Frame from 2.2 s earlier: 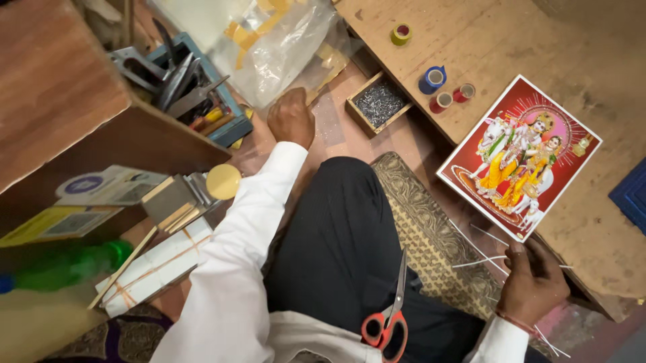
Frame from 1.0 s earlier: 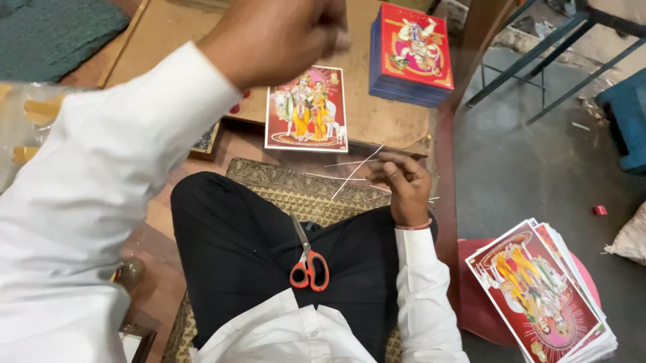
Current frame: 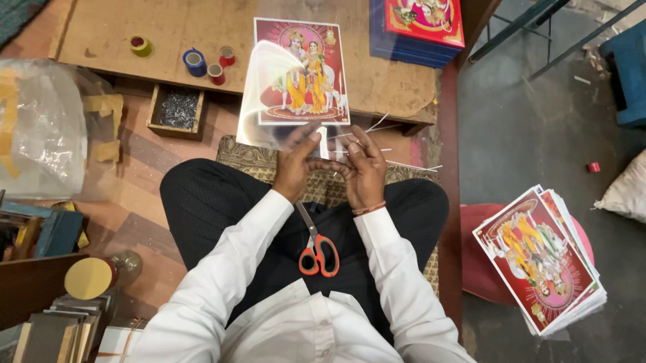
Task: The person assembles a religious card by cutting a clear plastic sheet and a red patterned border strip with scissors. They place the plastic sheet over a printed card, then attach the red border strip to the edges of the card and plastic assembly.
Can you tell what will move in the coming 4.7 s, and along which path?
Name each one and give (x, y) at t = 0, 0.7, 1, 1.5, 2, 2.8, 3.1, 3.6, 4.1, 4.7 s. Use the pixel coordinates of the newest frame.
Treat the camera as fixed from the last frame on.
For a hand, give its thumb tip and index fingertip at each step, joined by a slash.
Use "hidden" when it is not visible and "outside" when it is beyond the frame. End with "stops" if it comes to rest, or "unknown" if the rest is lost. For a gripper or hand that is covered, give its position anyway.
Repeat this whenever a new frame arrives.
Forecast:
orange-handled scissors: (314, 242) (309, 239) (325, 246) (313, 226) (318, 221) (316, 221) (318, 221) (318, 221) (317, 220) (321, 214)
clear plastic sheet: (295, 101) (287, 80) (228, 107) (233, 128) (237, 130) (238, 129) (241, 132) (242, 126) (242, 122) (253, 118)
left hand: (314, 138)/(320, 125) (274, 128)/(276, 112) (248, 133)/(254, 122) (247, 153)/(249, 136) (250, 158)/(251, 139) (252, 161)/(253, 144) (252, 162)/(255, 146) (257, 159)/(261, 144) (256, 159)/(260, 143) (263, 160)/(269, 145)
right hand: (354, 146)/(354, 128) (307, 247)/(316, 229) (344, 236)/(312, 244) (318, 251)/(308, 220) (312, 251)/(310, 218) (313, 249)/(308, 217) (311, 248)/(308, 217) (312, 250)/(311, 217) (307, 250)/(310, 217) (315, 238)/(312, 208)

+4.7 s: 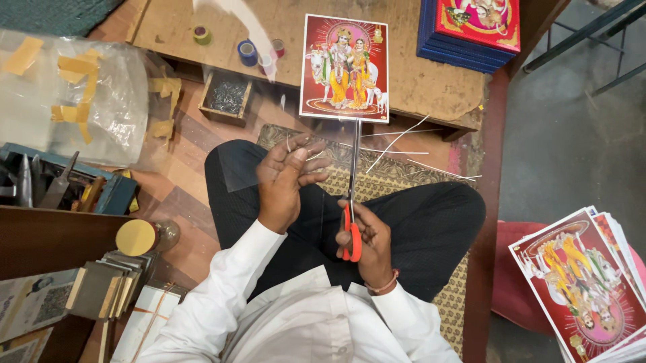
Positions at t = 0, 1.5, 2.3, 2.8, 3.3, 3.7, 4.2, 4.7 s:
orange-handled scissors: (351, 205) (357, 194) (364, 182) (365, 182) (370, 177) (369, 177) (378, 166) (378, 166)
clear plastic sheet: (295, 109) (309, 102) (318, 92) (321, 92) (324, 96) stops
left hand: (300, 150)/(307, 137) (309, 153)/(317, 141) (315, 154)/(324, 144) (316, 154)/(326, 145) (318, 159)/(328, 148) stops
right hand: (342, 232)/(341, 203) (341, 215)/(346, 189) (348, 202)/(351, 179) (350, 198)/(352, 176) (355, 191)/(357, 169) (353, 192)/(356, 171) (362, 178)/(365, 159) (358, 178)/(365, 158)

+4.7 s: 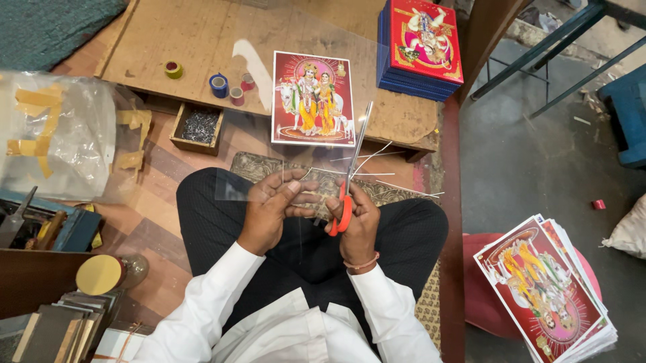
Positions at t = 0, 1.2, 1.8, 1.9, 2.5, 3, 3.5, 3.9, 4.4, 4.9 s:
orange-handled scissors: (347, 187) (367, 164) (374, 158) (374, 157) (379, 161) (374, 192) (307, 251) stops
clear plastic sheet: (298, 123) (306, 135) (311, 136) (312, 135) (311, 141) (295, 136) (311, 99) (313, 103) (312, 112) (314, 114)
printed religious card: (313, 98) (313, 98) (313, 98) (313, 98) (313, 98) (313, 98) (313, 98) (313, 98) (312, 110) (312, 112)
left hand: (294, 182)/(304, 174) (301, 192)/(312, 183) (301, 194)/(312, 186) (300, 195)/(311, 187) (300, 201)/(311, 193) (289, 188)/(297, 180) (324, 128)/(329, 122) (323, 131)/(335, 140) (280, 160)/(284, 143) (284, 165)/(283, 149)
right hand: (330, 200)/(336, 181) (354, 177)/(355, 161) (360, 168)/(361, 153) (361, 167)/(362, 153) (365, 170)/(366, 157) (362, 188)/(360, 189) (332, 215)/(334, 205) (364, 142)/(363, 137) (368, 150)/(365, 145) (356, 159)/(359, 149)

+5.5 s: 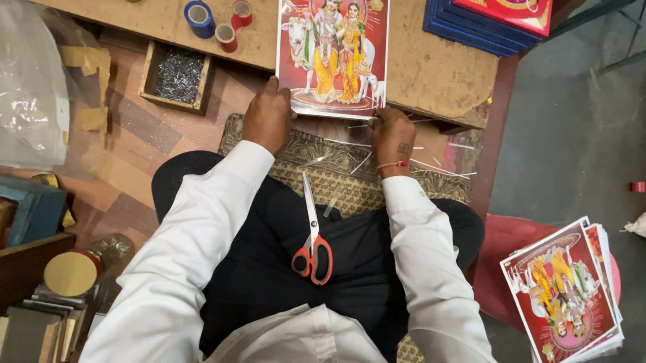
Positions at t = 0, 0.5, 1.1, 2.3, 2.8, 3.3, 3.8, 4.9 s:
clear plastic sheet: (332, 52) (331, 43) (331, 45) (331, 39) (330, 51) stops
printed religious card: (332, 52) (331, 43) (331, 44) (332, 39) (330, 51) stops
red patterned tape roll: (226, 37) (226, 37) (226, 37) (226, 37) (226, 34) (327, 119) (327, 127) (247, 115)
left hand: (289, 112)/(285, 102) (287, 104)/(283, 95) (289, 104)/(284, 94) (290, 95)/(290, 87) (241, 42)/(234, 30) (307, 123)/(303, 119) (321, 132)/(317, 127) (271, 127)/(245, 126)
right hand: (374, 118)/(377, 110) (373, 111)/(373, 102) (372, 112)/(376, 103) (379, 105)/(387, 96) (382, 98)/(396, 84) (357, 107)/(339, 100) (346, 120)/(342, 118) (379, 123)/(378, 131)

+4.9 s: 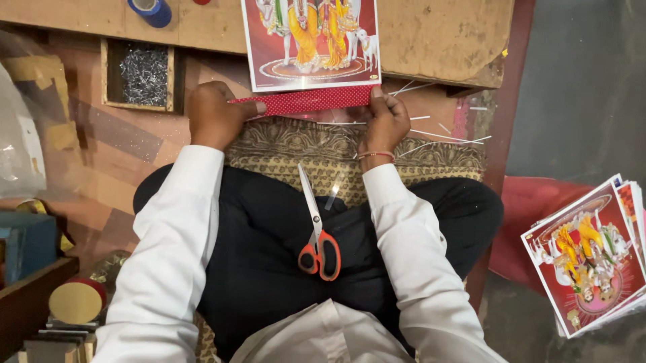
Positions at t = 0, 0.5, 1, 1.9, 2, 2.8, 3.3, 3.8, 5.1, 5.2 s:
red patterned tape roll: (228, 107) (235, 104) (238, 102) (242, 98) (243, 98) hidden hidden hidden hidden hidden
red dotted border strip: (313, 100) (316, 100) (317, 98) (321, 95) (321, 95) (322, 93) (321, 90) (334, 84) (358, 72) (359, 73)
left hand: (260, 110)/(233, 113) (257, 102)/(249, 96) (258, 96)/(249, 93) (264, 91)/(256, 93) (264, 90)/(256, 93) (266, 89)/(260, 88) (276, 84)/(273, 83) (273, 81)/(274, 81) (303, 82)/(309, 54) (302, 78)/(309, 56)
right hand: (378, 89)/(378, 99) (386, 87)/(384, 98) (385, 86)/(386, 96) (387, 82)/(389, 94) (388, 82)/(389, 94) (387, 80)/(393, 78) (332, 98)/(325, 76) (370, 102)/(381, 67) (333, 73)/(366, 47) (331, 74)/(364, 48)

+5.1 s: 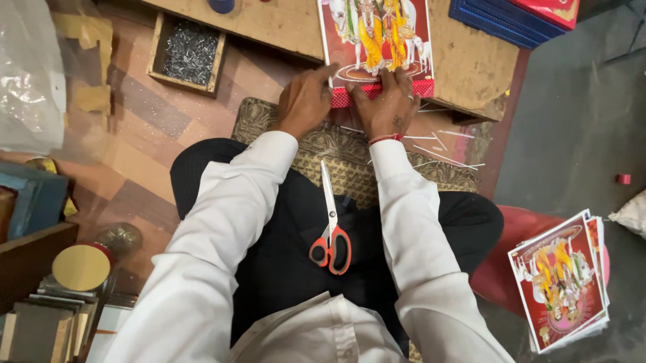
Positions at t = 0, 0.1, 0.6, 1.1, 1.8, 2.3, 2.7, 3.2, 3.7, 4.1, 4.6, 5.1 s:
orange-handled scissors: (332, 231) (332, 231) (332, 231) (332, 231) (331, 231) (329, 229) (328, 223) (342, 173) (338, 157) (336, 157) (325, 192) (318, 189)
left hand: (325, 91)/(335, 67) (324, 87)/(334, 69) (327, 88)/(332, 65) (319, 96)/(330, 69) (324, 92)/(332, 70) (320, 89)/(331, 66) (319, 90)/(328, 66) (316, 90)/(329, 64) (323, 87)/(332, 64) (317, 89)/(327, 67) (288, 39)/outside (283, 27)/outside
right hand: (352, 88)/(385, 70) (350, 88)/(383, 71) (376, 82)/(386, 71) (383, 87)/(389, 75) (322, 236)/(333, 217) (312, 259)/(329, 252) (324, 238)/(332, 233) (349, 182)/(335, 187) (341, 169)/(333, 163) (337, 170)/(332, 160) (333, 213)/(336, 198) (337, 84)/(332, 83)

